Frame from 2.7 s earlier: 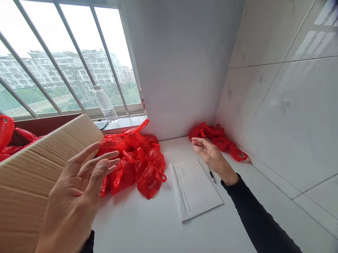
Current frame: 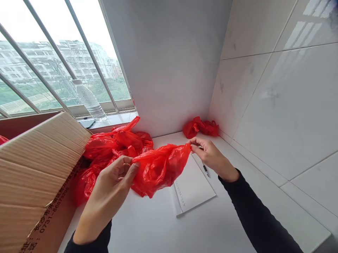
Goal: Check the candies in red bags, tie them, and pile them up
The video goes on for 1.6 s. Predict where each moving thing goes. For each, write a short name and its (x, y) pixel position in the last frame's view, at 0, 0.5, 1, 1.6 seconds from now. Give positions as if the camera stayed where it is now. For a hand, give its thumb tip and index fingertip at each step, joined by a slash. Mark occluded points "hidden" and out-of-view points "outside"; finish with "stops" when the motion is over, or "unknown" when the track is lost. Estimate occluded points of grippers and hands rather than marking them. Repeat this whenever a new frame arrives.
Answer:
red plastic candy bag: (158, 169) (163, 183) (160, 172) (167, 182)
right hand: (188, 146)/(185, 149) (171, 159)/(174, 163) (179, 156)/(182, 159) (183, 166)/(176, 158)

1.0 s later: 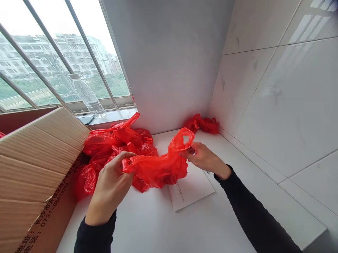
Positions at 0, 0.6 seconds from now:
red plastic candy bag: (160, 169) (166, 179)
left hand: (138, 164)/(139, 158) (152, 172)/(148, 165)
right hand: (179, 153)/(182, 156) (182, 163)/(175, 155)

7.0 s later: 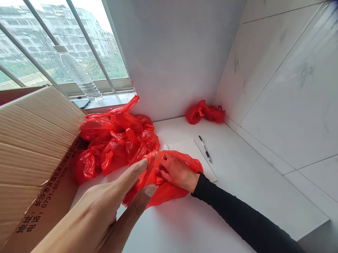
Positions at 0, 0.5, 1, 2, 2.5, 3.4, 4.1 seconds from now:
red plastic candy bag: (165, 183) (165, 184) (166, 185) (170, 187) (170, 187) (166, 191) (168, 193)
red wrapped candy: hidden hidden (169, 167) (160, 177) (157, 168) (158, 174) (155, 175)
right hand: (162, 170)/(161, 170) (163, 167)/(161, 165) (172, 169)/(164, 173) (163, 184)/(159, 171) (158, 171)/(154, 173) (155, 187)/(157, 183) (163, 201)/(150, 184)

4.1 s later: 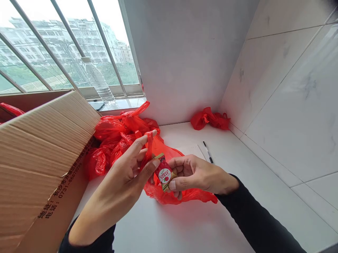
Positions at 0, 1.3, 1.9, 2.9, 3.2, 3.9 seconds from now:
red plastic candy bag: (174, 190) (173, 188) (169, 187) (170, 180) (174, 180) (183, 181)
red wrapped candy: (164, 173) (165, 164) (170, 166) (173, 175) hidden hidden
left hand: (160, 157)/(153, 136) (159, 153)/(151, 135) (167, 149)/(160, 136) (155, 147)/(155, 143) unknown
right hand: (171, 195)/(159, 180) (171, 172)/(163, 171) (178, 174)/(178, 176) (187, 171)/(180, 155) (207, 183)/(193, 154) (191, 149)/(196, 154)

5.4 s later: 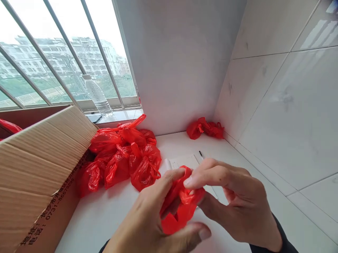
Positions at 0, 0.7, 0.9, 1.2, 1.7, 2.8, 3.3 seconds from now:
red plastic candy bag: (180, 200) (177, 223) (175, 221) (175, 222) (174, 220) (176, 222) (175, 223)
left hand: (196, 219)/(181, 179) (171, 174)/(167, 190) (172, 172)/(169, 190) (174, 177)/(169, 186) (167, 169)/(163, 187) (176, 174)/(165, 193) (171, 173)/(163, 193)
right hand: (193, 194)/(187, 189) (182, 182)/(185, 185) (180, 180)/(178, 175) (177, 178)/(175, 176) (177, 181)/(180, 182) (175, 179)/(173, 177) (174, 181)/(170, 178)

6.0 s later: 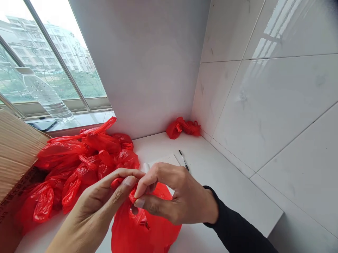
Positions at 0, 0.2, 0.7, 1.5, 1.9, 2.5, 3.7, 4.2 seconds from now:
red plastic candy bag: (145, 226) (146, 227) (149, 226) (142, 220) (148, 193) (164, 230) (51, 168) (51, 168)
left hand: (137, 180)/(138, 175) (138, 188)/(138, 176) (133, 186)/(134, 170) unknown
right hand: (134, 205)/(140, 205) (134, 209)/(140, 204) (139, 193)/(139, 173) (152, 166)/(156, 174) (173, 148)/(172, 158) (168, 157)/(173, 169) (152, 161)/(158, 140) (170, 133)/(172, 129)

